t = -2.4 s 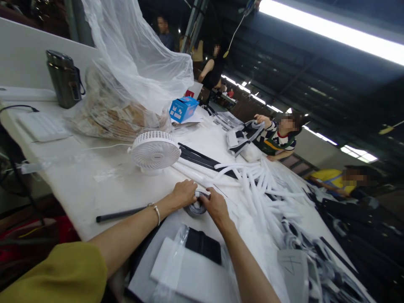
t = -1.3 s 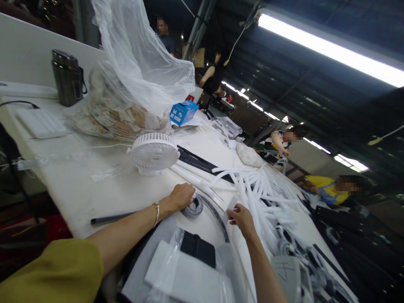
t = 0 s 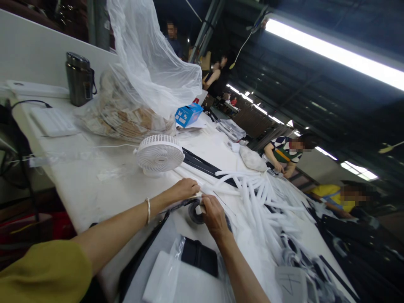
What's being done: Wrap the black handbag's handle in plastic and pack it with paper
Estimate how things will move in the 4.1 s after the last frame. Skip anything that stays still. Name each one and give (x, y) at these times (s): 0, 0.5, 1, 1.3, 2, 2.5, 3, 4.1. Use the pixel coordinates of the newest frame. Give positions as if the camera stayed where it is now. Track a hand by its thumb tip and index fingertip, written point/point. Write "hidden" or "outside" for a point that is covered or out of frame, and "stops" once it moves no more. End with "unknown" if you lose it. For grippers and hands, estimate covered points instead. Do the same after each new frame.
small white paper strip: (199, 205) (200, 208) (198, 192) (199, 191) (204, 196) (202, 197) (197, 199) (195, 198)
left hand: (197, 189)/(194, 196) (204, 192)/(198, 196) (199, 194)/(195, 195) (197, 196)/(194, 197) (201, 198)/(201, 196) (196, 205)/(197, 200) (195, 200)/(195, 201) (196, 194)/(194, 198)
right hand: (204, 203)/(199, 203) (201, 202)/(196, 199) (200, 206)/(195, 196) (198, 200)/(197, 200) (199, 205)/(201, 201) (199, 201)/(201, 202) (200, 204)/(196, 200) outside

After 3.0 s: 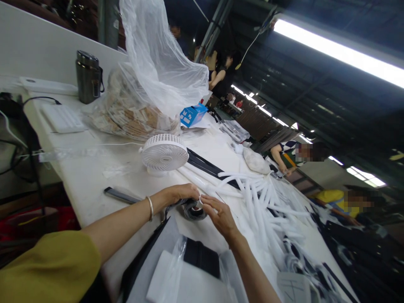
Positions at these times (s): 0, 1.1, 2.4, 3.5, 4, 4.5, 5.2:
black handbag with plastic-wrapped strap: (188, 269) (184, 274) (190, 279) (186, 275) stops
left hand: (199, 200)/(198, 201) (199, 194)/(197, 198) (199, 198)/(197, 201) (195, 198)/(194, 196) (194, 198)/(193, 196) (196, 194)/(189, 195) (196, 195)/(194, 197)
right hand: (204, 205)/(199, 200) outside outside (201, 200)/(204, 202) (198, 200)/(202, 206) (197, 199)/(195, 199) (194, 203)/(198, 200)

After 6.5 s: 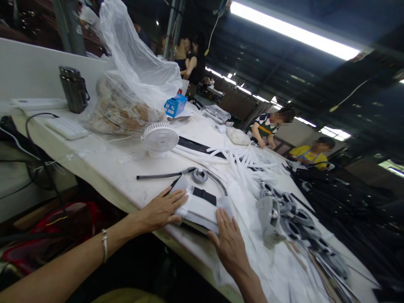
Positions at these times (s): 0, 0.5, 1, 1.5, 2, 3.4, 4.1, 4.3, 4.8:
left hand: (181, 215)/(190, 197) (180, 215)/(188, 198) (179, 211)/(186, 196) (180, 211)/(186, 197) (178, 210)/(185, 196) (193, 222)/(211, 218) stops
right hand: (210, 229)/(216, 210) (209, 228)/(216, 212) (210, 227)/(217, 211) (209, 227)/(217, 211) (211, 226)/(221, 210) (221, 236)/(221, 222) (220, 241)/(221, 226) (219, 240)/(221, 225) (254, 238)/(250, 227)

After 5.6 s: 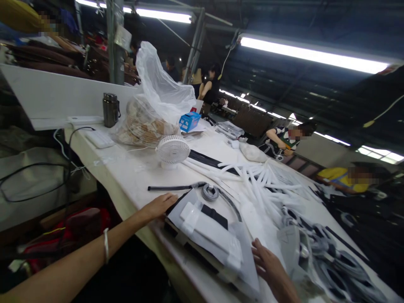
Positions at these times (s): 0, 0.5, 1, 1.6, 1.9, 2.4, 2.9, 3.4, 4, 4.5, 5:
black handbag with plastic-wrapped strap: (208, 231) (210, 233) (221, 232) (214, 241) (218, 241) (211, 245) (210, 239) (205, 240) (198, 246) (201, 245) (200, 242)
left hand: (179, 196)/(179, 201) (181, 211)/(184, 200) (179, 218)/(186, 197) (165, 216)/(175, 204) (185, 198)/(187, 193) (181, 202)/(187, 199) (179, 203)/(188, 202) (176, 207)/(185, 197) (167, 193)/(175, 197) (188, 205)/(195, 198) (181, 199)/(186, 202)
right hand: (256, 237)/(250, 244) (246, 234)/(246, 238) (265, 245)/(267, 238) (265, 251)/(264, 246) (276, 253)/(277, 235) (215, 209)/(208, 192) (208, 207)/(213, 204) (198, 188)/(198, 185) (204, 194)/(202, 193) (199, 207)/(201, 199) (193, 197)/(205, 204)

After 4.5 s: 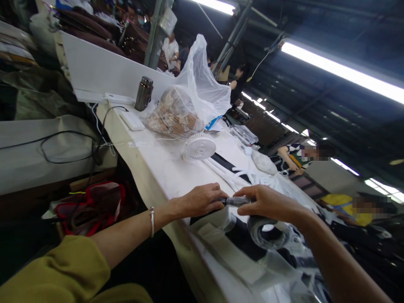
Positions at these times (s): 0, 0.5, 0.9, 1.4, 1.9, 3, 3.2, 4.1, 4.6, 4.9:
black handbag with plastic-wrapped strap: (237, 244) (239, 242) (237, 240) (238, 243) (239, 241) (244, 245) (249, 250) (245, 247) (243, 244) (239, 239)
left hand: (223, 205)/(228, 200) (219, 198)/(220, 202) (213, 195)/(213, 200) (220, 197)/(224, 197) (218, 200)/(219, 199) (219, 202)/(224, 189) (236, 211)/(236, 203) (232, 201)/(230, 201) (226, 203)/(223, 185) (218, 206)/(214, 194)
right hand: (239, 210)/(235, 202) (236, 200)/(241, 209) (232, 196)/(246, 210) (231, 196)/(242, 208) (232, 197)/(242, 207) (242, 212)/(238, 206) (243, 207)/(238, 194) (294, 247)/(280, 236) (296, 255)/(283, 243) (283, 257)/(279, 248)

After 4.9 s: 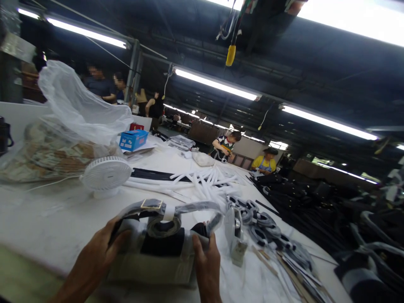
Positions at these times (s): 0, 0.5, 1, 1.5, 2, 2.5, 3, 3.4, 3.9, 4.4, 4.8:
black handbag with plastic-wrapped strap: (158, 249) (162, 251) (165, 252) (165, 252) (163, 253) (163, 252) (163, 252) (163, 253) (164, 257) (159, 259) (161, 255)
left hand: (124, 231)/(124, 220) (126, 229)/(127, 215) (129, 233)/(134, 221) (126, 237)/(133, 224) (129, 231)/(126, 216) (128, 232)/(127, 228) (124, 234)/(128, 230) (124, 237)/(128, 232) (126, 236)/(127, 232) (126, 236)/(128, 232) (130, 237)/(130, 222)
right hand: (198, 234)/(202, 228) (197, 236)/(200, 232) (199, 242)/(201, 234) (200, 242)/(199, 235) (199, 237)/(204, 231) (199, 240)/(203, 234) (199, 240)/(202, 234) (199, 241)/(203, 237) (198, 242)/(205, 236) (149, 287)/(152, 268) (165, 273)/(158, 264)

